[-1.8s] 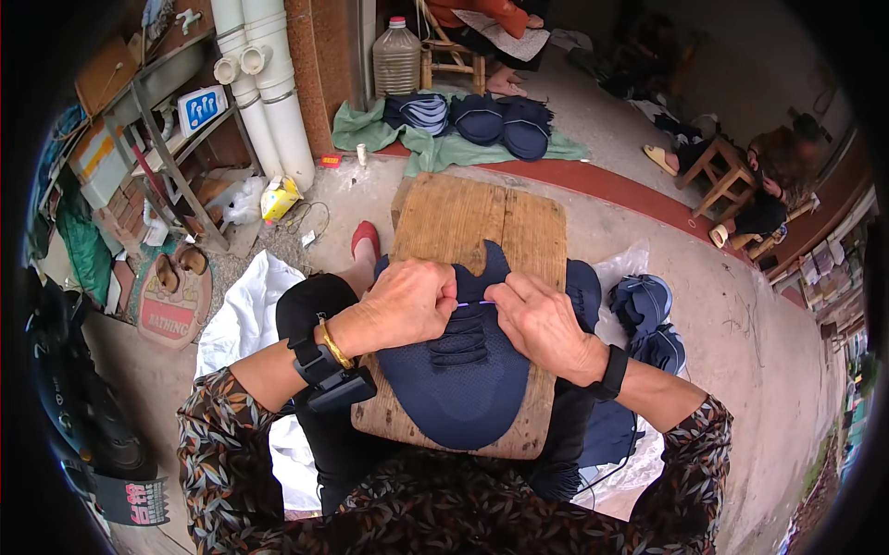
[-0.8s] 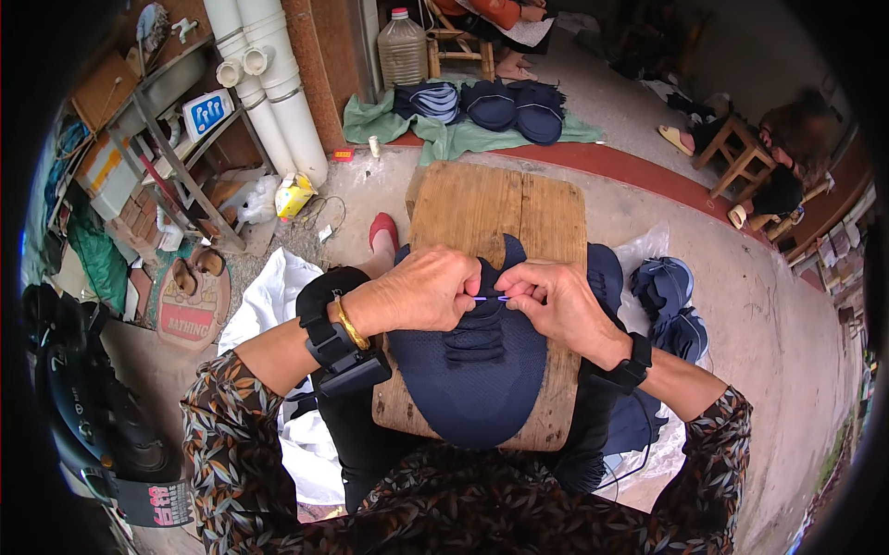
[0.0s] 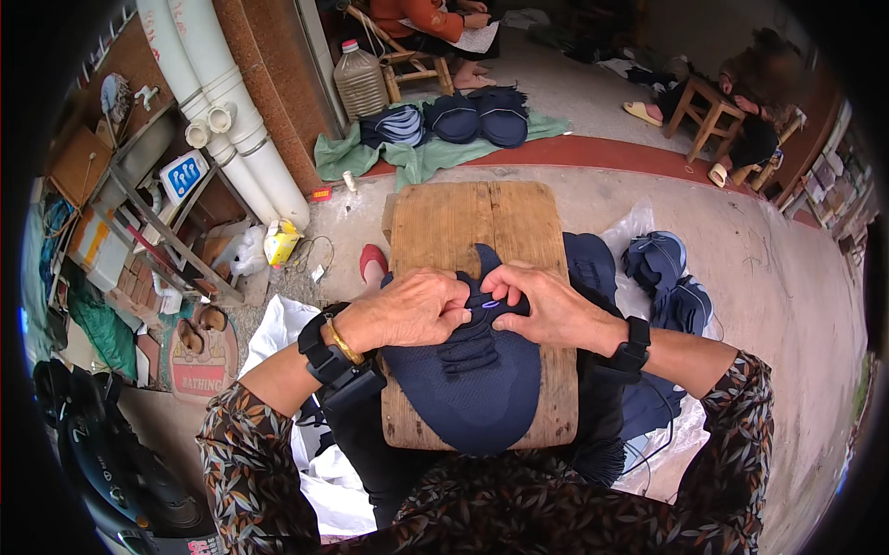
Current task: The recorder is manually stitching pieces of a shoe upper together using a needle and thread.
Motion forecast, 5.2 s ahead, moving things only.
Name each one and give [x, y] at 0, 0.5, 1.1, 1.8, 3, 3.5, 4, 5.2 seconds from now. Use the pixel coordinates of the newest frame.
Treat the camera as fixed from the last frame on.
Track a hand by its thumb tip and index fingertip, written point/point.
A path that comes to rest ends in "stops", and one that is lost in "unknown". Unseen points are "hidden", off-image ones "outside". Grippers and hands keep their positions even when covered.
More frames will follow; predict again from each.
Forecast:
purple plastic needle: [485, 305] [471, 318] [470, 321] [447, 322] [473, 250] [476, 253] [477, 253] [491, 275]
left hand: [463, 319]/[440, 313] [443, 332]/[431, 332] [461, 330]/[445, 329] [432, 330]/[416, 334] [473, 252]/[468, 271] [478, 258]/[476, 269] [479, 259]/[478, 269] [425, 335]/[429, 320]
right hand: [500, 323]/[493, 292] [506, 334]/[495, 297] [504, 334]/[491, 297] [505, 338]/[489, 298] [494, 316]/[496, 309] [506, 327]/[497, 307] [502, 321]/[499, 313] [488, 252]/[485, 269]

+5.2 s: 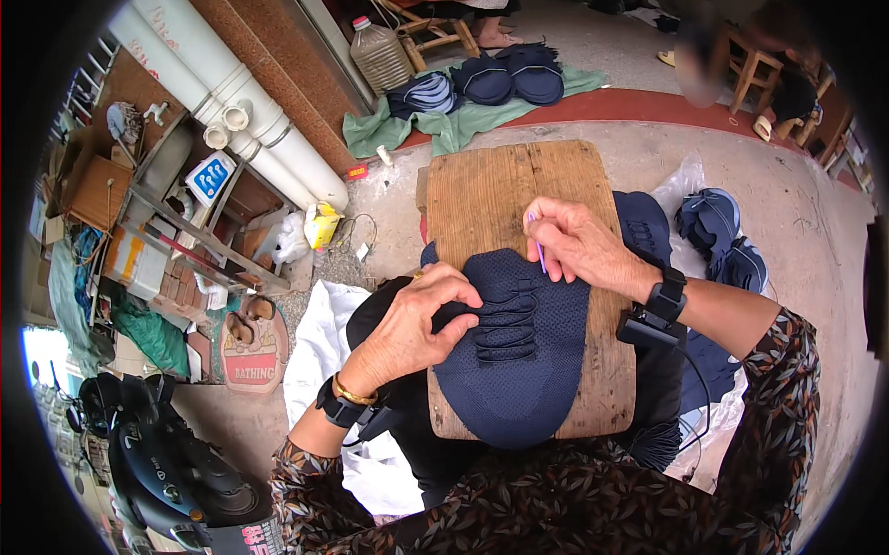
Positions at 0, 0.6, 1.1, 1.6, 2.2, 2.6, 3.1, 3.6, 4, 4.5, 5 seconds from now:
purple plastic needle: [539, 247] [542, 249] [535, 237] [499, 282] [554, 249] [552, 255] [552, 256] [562, 282] [559, 274] [550, 280] [551, 279]
left hand: [471, 316]/[474, 301] [465, 327]/[460, 314] [481, 326]/[465, 289] [490, 333]/[469, 285] [477, 333]/[481, 300] [469, 312]/[470, 302] [469, 322]/[481, 278] [482, 331]/[473, 305] [474, 326]/[472, 312] [471, 331]/[470, 323] [472, 333]/[470, 323]
right hand: [534, 222]/[532, 240] [535, 226]/[535, 241] [524, 249]/[531, 258] [505, 294]/[515, 272] [544, 269]/[552, 253] [545, 269]/[552, 250] [542, 269]/[553, 251] [546, 313]/[547, 291] [545, 288]/[541, 274] [557, 284]/[535, 260] [559, 281]/[535, 259]

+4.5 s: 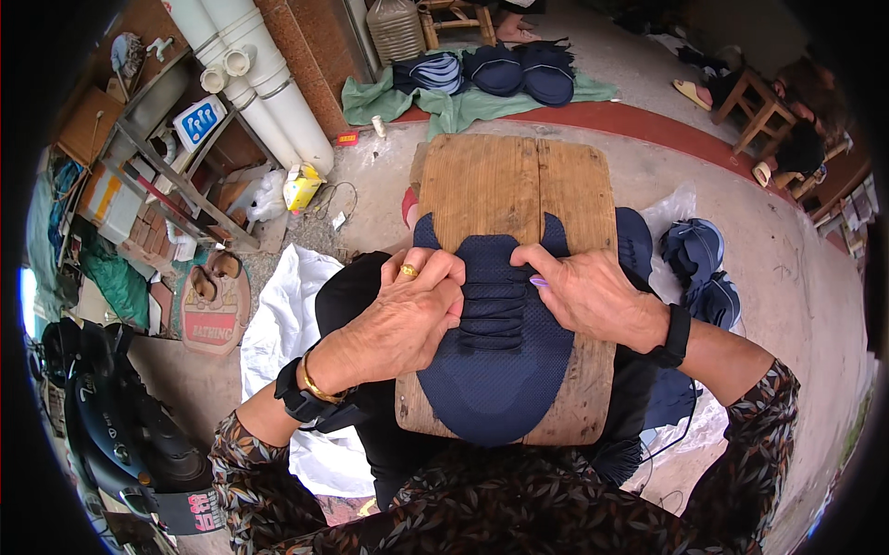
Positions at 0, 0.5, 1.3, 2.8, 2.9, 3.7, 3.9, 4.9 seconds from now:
navy shoe upper with black lacing: [492, 340] [492, 338] [495, 333] [495, 333] [494, 333] [492, 333] [491, 328] [636, 203]
purple plastic needle: [538, 282] [539, 282] [559, 295] [567, 311] [566, 310] [561, 310] [564, 305] [699, 232]
left hand: [448, 322]/[449, 314] [450, 324]/[450, 313] [470, 360]/[458, 285] [460, 354]/[453, 342] [459, 353]/[452, 341] [461, 355]/[460, 309] [461, 344]/[466, 279] [499, 234]/[474, 197]
right hand: [544, 287]/[526, 259] [546, 285]/[526, 258] [534, 321]/[533, 302] [535, 334]/[551, 310] [534, 335]/[550, 310] [535, 336]/[552, 310] [534, 332]/[550, 308] [683, 218]/[691, 242]

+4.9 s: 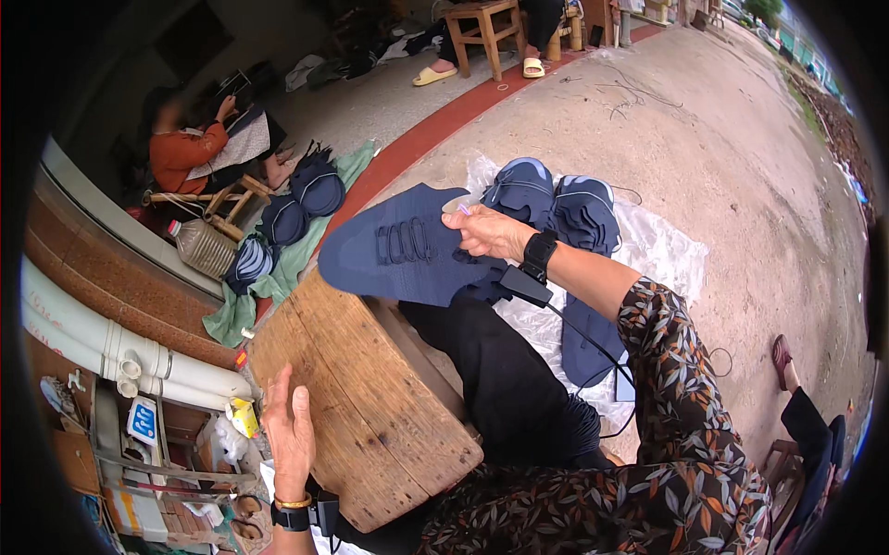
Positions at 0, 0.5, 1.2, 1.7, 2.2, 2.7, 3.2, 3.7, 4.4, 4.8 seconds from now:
navy shoe upper with black lacing: [400, 247] [455, 258] stops
purple plastic needle: [463, 210] [536, 256] [601, 302] hidden hidden hidden hidden hidden hidden hidden
plain navy shoe upper: [589, 344] [589, 344] [593, 323] [335, 275] [335, 444] [361, 403] [363, 399] [359, 398] [334, 392] [334, 392]
black shoelace: hidden hidden hidden hidden hidden hidden [542, 434] [549, 150] [362, 488] [400, 495]
left hand: [301, 388]/[287, 370] [328, 431]/[313, 407] [335, 434]/[311, 406] [321, 451]/[296, 423] [368, 457]/[339, 423] [337, 436]/[324, 403] [328, 436]/[323, 402] [332, 436]/[325, 400] [283, 446]/[303, 439] [335, 446]/[373, 438]
right hand: [439, 217]/[464, 224] [555, 295]/[569, 301] [591, 301]/[604, 310] [468, 184]/[494, 230] [461, 334]/[488, 351] [505, 311]/[511, 314] [551, 425]/[544, 420] [582, 70]/[574, 81] [493, 528]/[498, 518] [398, 406]/[412, 422]

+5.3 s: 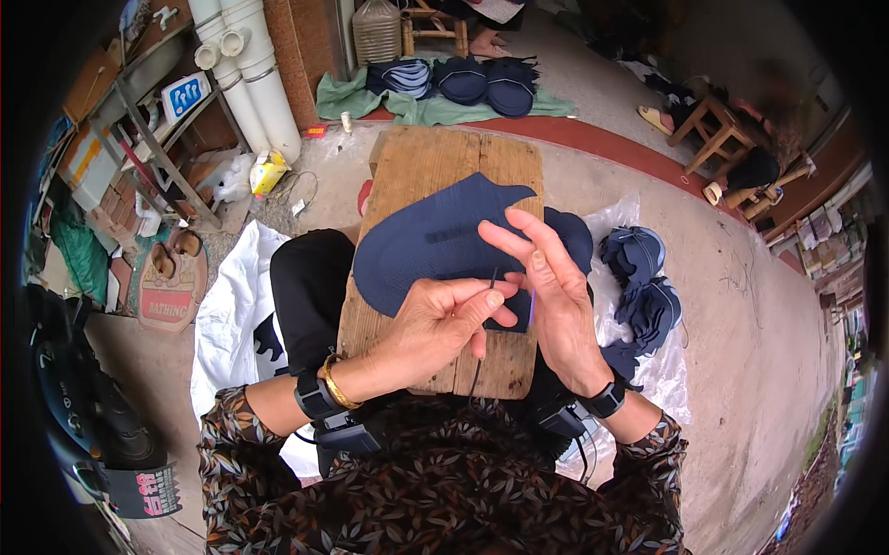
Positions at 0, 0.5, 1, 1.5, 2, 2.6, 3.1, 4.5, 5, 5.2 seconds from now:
purple plastic needle: [532, 308] [516, 290] [500, 273] [505, 269] [496, 270] [487, 274] [477, 276] [585, 276] [513, 300] [513, 294]
black shoelace: [479, 364] [473, 364] [481, 348] [480, 356] [477, 354] [473, 352] [472, 353] [616, 360] [513, 364] [518, 353]
left hand: [496, 288]/[511, 301] [468, 289]/[481, 303] [485, 278]/[491, 289] [483, 269]/[485, 268] [476, 274]/[476, 274] [475, 281]/[479, 281] [474, 284]/[472, 276] [451, 304]/[470, 278] [450, 312]/[484, 292] [449, 313]/[485, 295]
right hand: [540, 242]/[509, 212] [474, 257]/[450, 220] [505, 262]/[494, 261] [504, 274]/[501, 262] [495, 281]/[495, 272] [490, 286]/[486, 278] [485, 289]/[479, 283] [575, 290]/[566, 280] [511, 306]/[520, 310] [512, 304]/[517, 301]

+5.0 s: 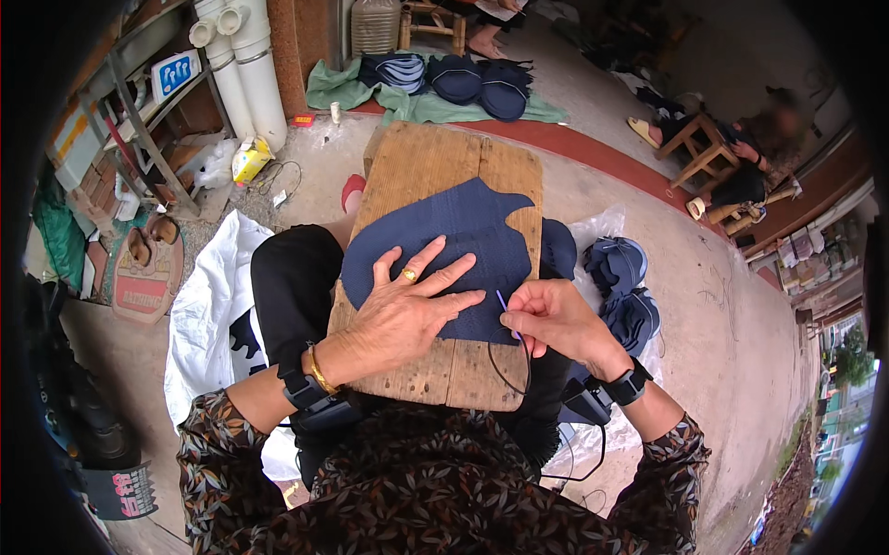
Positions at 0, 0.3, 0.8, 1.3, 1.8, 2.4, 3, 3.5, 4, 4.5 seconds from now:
purple plastic needle: [507, 311] [507, 304] [490, 289] [483, 298] [499, 229] [524, 225] [496, 270] [495, 267] [499, 265] [487, 258]
black shoelace: [506, 375] [509, 363] [515, 347] [509, 351] [485, 309] [494, 293] [492, 318] [490, 309] stops
left hand: [441, 320]/[478, 301] [441, 321]/[478, 304] [434, 324]/[469, 314] [415, 330]/[469, 320] [416, 328]/[470, 319] [421, 328]/[472, 319] [422, 332]/[473, 321] [424, 336]/[470, 323] unknown
right hand: [505, 316]/[514, 321] [506, 315]/[511, 311] [491, 269]/[501, 261] [480, 273]/[496, 277] [504, 193]/[498, 213] [512, 241]/[500, 242] [495, 277]/[500, 282] [491, 270]/[498, 278] [493, 266]/[502, 271] [484, 263]/[492, 275]

